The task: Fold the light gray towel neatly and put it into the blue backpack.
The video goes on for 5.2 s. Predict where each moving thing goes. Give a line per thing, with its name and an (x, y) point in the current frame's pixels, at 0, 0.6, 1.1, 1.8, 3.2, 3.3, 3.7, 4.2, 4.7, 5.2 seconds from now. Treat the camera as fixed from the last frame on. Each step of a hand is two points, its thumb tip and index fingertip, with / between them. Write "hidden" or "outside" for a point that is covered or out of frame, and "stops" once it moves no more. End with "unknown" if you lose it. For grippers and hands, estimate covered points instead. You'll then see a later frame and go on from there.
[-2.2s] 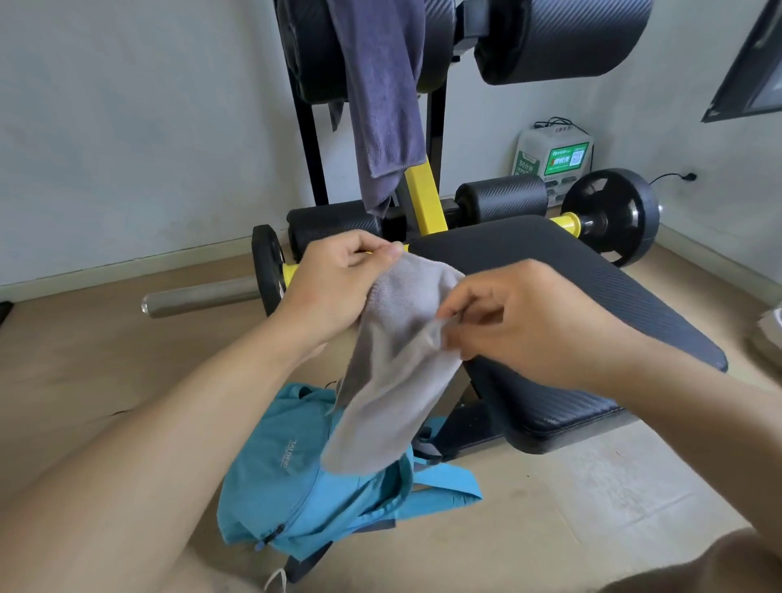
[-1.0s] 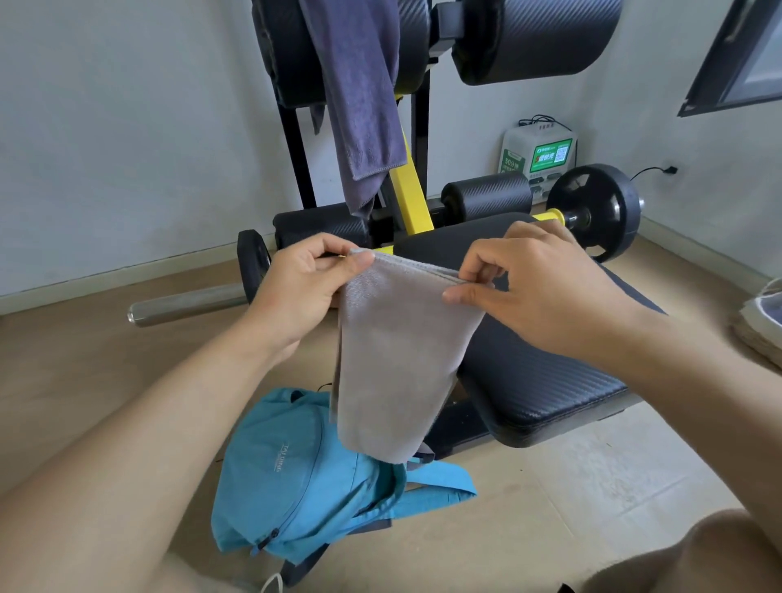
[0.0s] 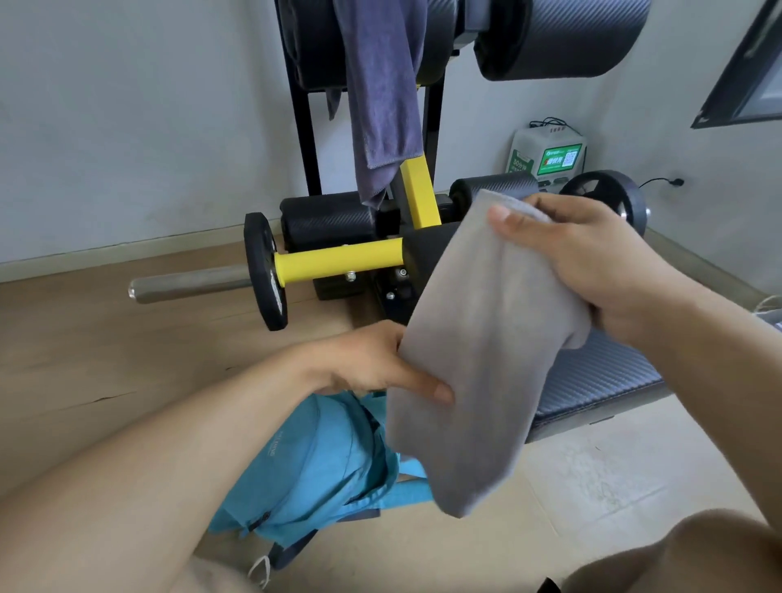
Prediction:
light gray towel: (483, 348) (531, 335) (528, 298) (536, 283) (531, 283) stops
left hand: (446, 397)/(455, 370) (415, 271)/(408, 275) (418, 260)/(410, 261) (402, 290)/(421, 278) (437, 276)/(443, 268) (434, 278)/(443, 271) (437, 306)/(420, 308) (438, 305)/(424, 305) (436, 282)/(442, 286) (435, 281)/(445, 274)
right hand: (490, 211)/(501, 242) (627, 297)/(664, 334) (638, 240)/(647, 251) (692, 294)/(652, 272) (654, 305)/(636, 293) (648, 310)/(632, 299) (650, 325)/(629, 319) (638, 311)/(629, 303) (642, 309)/(639, 303) (669, 304)/(666, 302)

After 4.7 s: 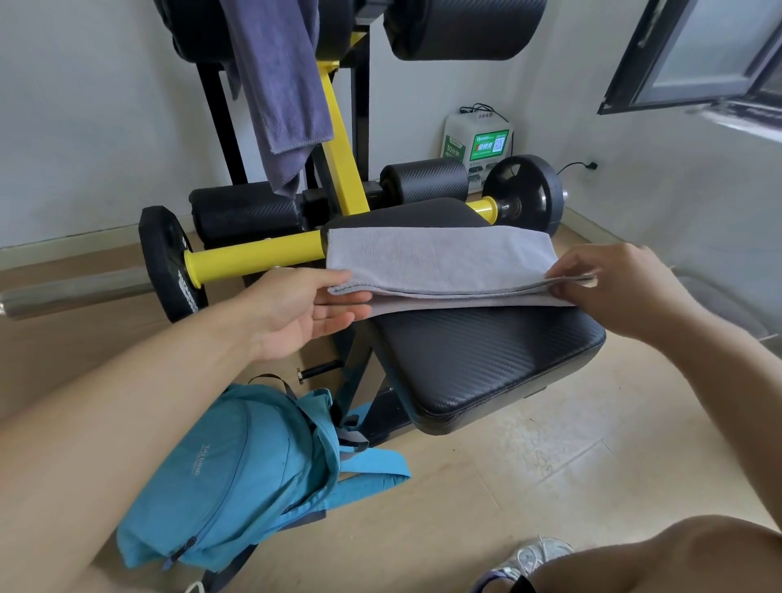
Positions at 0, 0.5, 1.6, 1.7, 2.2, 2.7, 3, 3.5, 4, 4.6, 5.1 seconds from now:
light gray towel: (445, 267) (447, 269) (425, 267) (424, 266) (448, 268) (448, 269) (445, 269) (454, 277) (452, 288) stops
left hand: (351, 275)/(359, 279) (350, 274)/(363, 265) (346, 242)/(350, 234) (343, 237)/(349, 234) (359, 244)/(341, 226) (362, 249)/(335, 228) (358, 248)/(336, 255) (356, 268)/(350, 281) (365, 285)/(344, 313) (353, 295)/(359, 304) (352, 311)/(349, 317)
right hand: (553, 289)/(549, 283) (577, 282)/(573, 281) (476, 263)/(489, 229) (476, 264)/(489, 227) (530, 244)/(537, 252) (531, 235)/(537, 251) (523, 240)/(530, 246) (544, 237)/(558, 272) (551, 253)/(590, 292) (554, 284)/(561, 289) (557, 286)/(571, 288)

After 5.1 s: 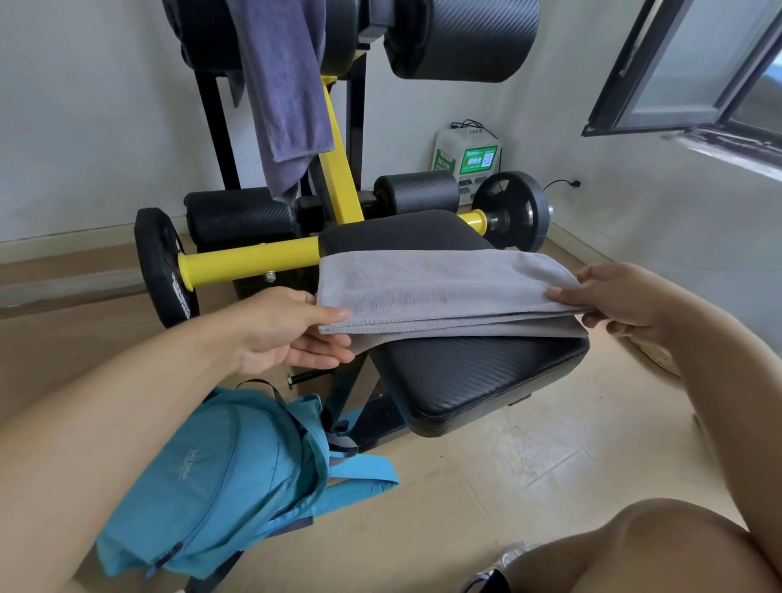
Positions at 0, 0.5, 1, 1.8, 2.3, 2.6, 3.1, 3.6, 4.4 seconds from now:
left hand: (350, 315)/(346, 321) (346, 307)/(335, 329) (349, 311)/(326, 320) (334, 290)/(336, 292) (337, 301)/(346, 299) (340, 345)/(338, 335) (339, 305)/(350, 308) (342, 303)/(358, 288) (362, 285)/(344, 293)
right hand: (545, 296)/(558, 298) (552, 298)/(575, 307) (550, 303)/(569, 312) (563, 285)/(573, 301) (568, 289)/(571, 292) (555, 303)/(568, 309) (558, 286)/(578, 301) (555, 307)/(572, 310) (542, 265)/(558, 311)

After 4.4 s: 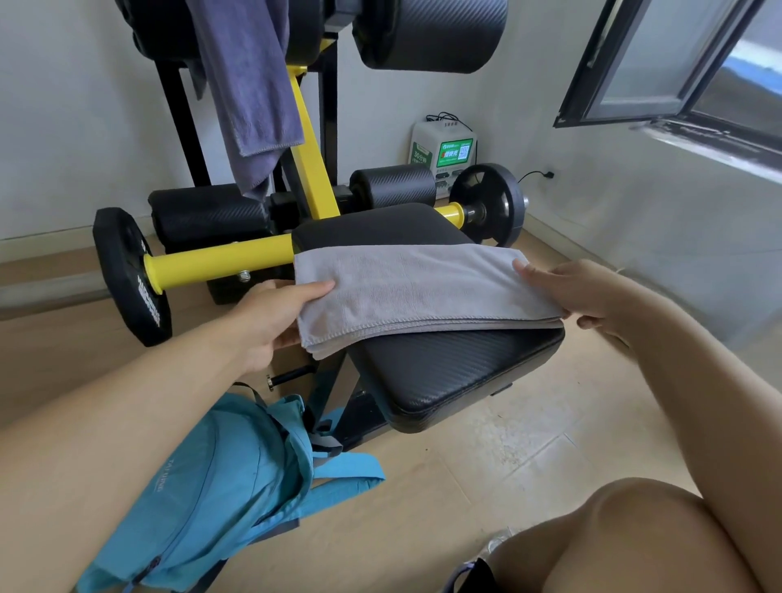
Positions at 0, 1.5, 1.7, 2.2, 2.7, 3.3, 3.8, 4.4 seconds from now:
light gray towel: (424, 289) (463, 296) (450, 299) (406, 307) (383, 312) (387, 299) (394, 299) (400, 301)
left hand: (337, 283)/(320, 291) (447, 303)/(443, 271) (419, 309)/(407, 262) (350, 292)/(357, 258) (326, 267)/(331, 237) (342, 252)/(328, 227) (324, 220)/(338, 210) (404, 331)/(370, 248)
right hand: (517, 257)/(534, 302) (447, 209)/(440, 198) (427, 221)/(412, 201) (394, 252)/(373, 233) (352, 269)/(341, 261) (355, 297)/(366, 247) (346, 307)/(367, 251) (395, 284)/(408, 246)

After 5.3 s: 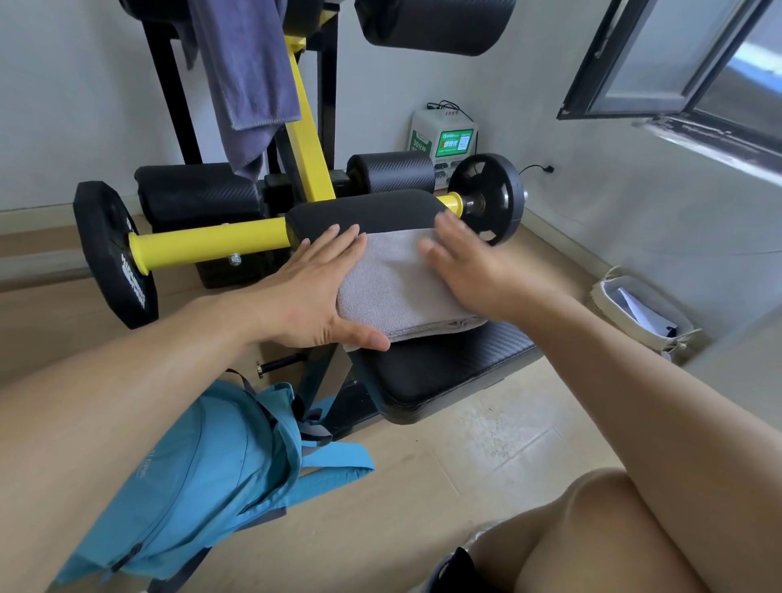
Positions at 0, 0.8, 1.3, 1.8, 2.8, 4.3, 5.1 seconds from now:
light gray towel: (406, 287) (398, 272) (403, 276) (392, 274) (405, 296) (388, 298) (330, 278)
left hand: (390, 344)/(365, 231) (411, 334)/(348, 233) (371, 253)/(361, 253) (351, 267)/(352, 237) (373, 273)/(357, 287) (373, 279)/(371, 260) (354, 262)/(333, 247)
right hand: (422, 242)/(437, 213) (412, 270)/(437, 250) (429, 247)/(437, 198) (429, 280)/(422, 243) (480, 267)/(456, 284) (398, 267)/(398, 234) (340, 246)/(384, 158)

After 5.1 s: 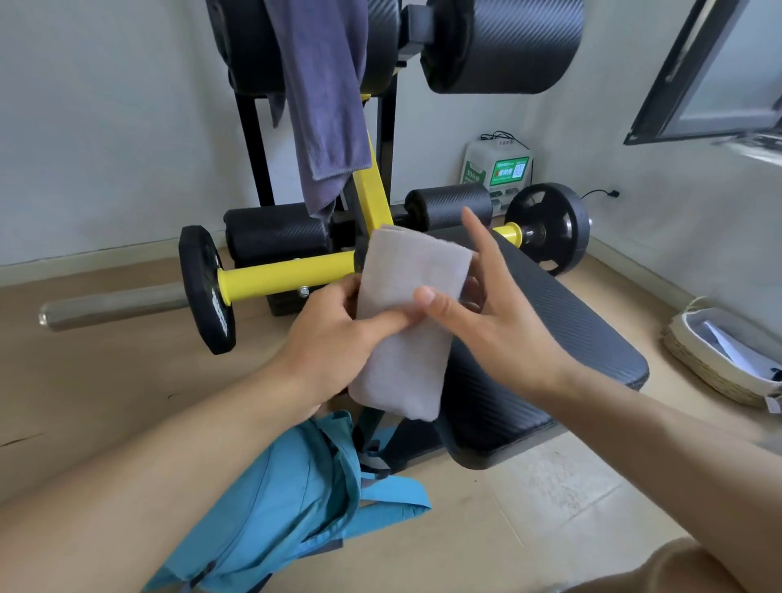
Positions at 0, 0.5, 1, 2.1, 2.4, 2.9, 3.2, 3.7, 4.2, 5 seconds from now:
light gray towel: (407, 322) (352, 339) (315, 362) (339, 477) (344, 472) (328, 477) (321, 461) (272, 466) (232, 478) hidden
blue backpack: (271, 504) (271, 504) (271, 504) (271, 504) (271, 504) (256, 478) (248, 468) (245, 472) (235, 470) (240, 495)
left hand: (432, 307)/(408, 290) (339, 238)/(329, 263) (285, 258)/(311, 283) (274, 392)/(276, 379) (287, 488)/(280, 444) (276, 489)/(271, 493) (177, 413)/(191, 394) (242, 423)/(200, 448) (123, 443)/(135, 442) (271, 422)/(257, 417)
right hand: (421, 294)/(459, 206) (355, 334)/(363, 256) (310, 352)/(308, 279) (348, 451)/(348, 447) (362, 452)/(362, 460) (341, 470)/(342, 456) (337, 453)/(340, 448) (288, 442)/(283, 450) (238, 477)/(263, 448) (330, 426)/(328, 397)

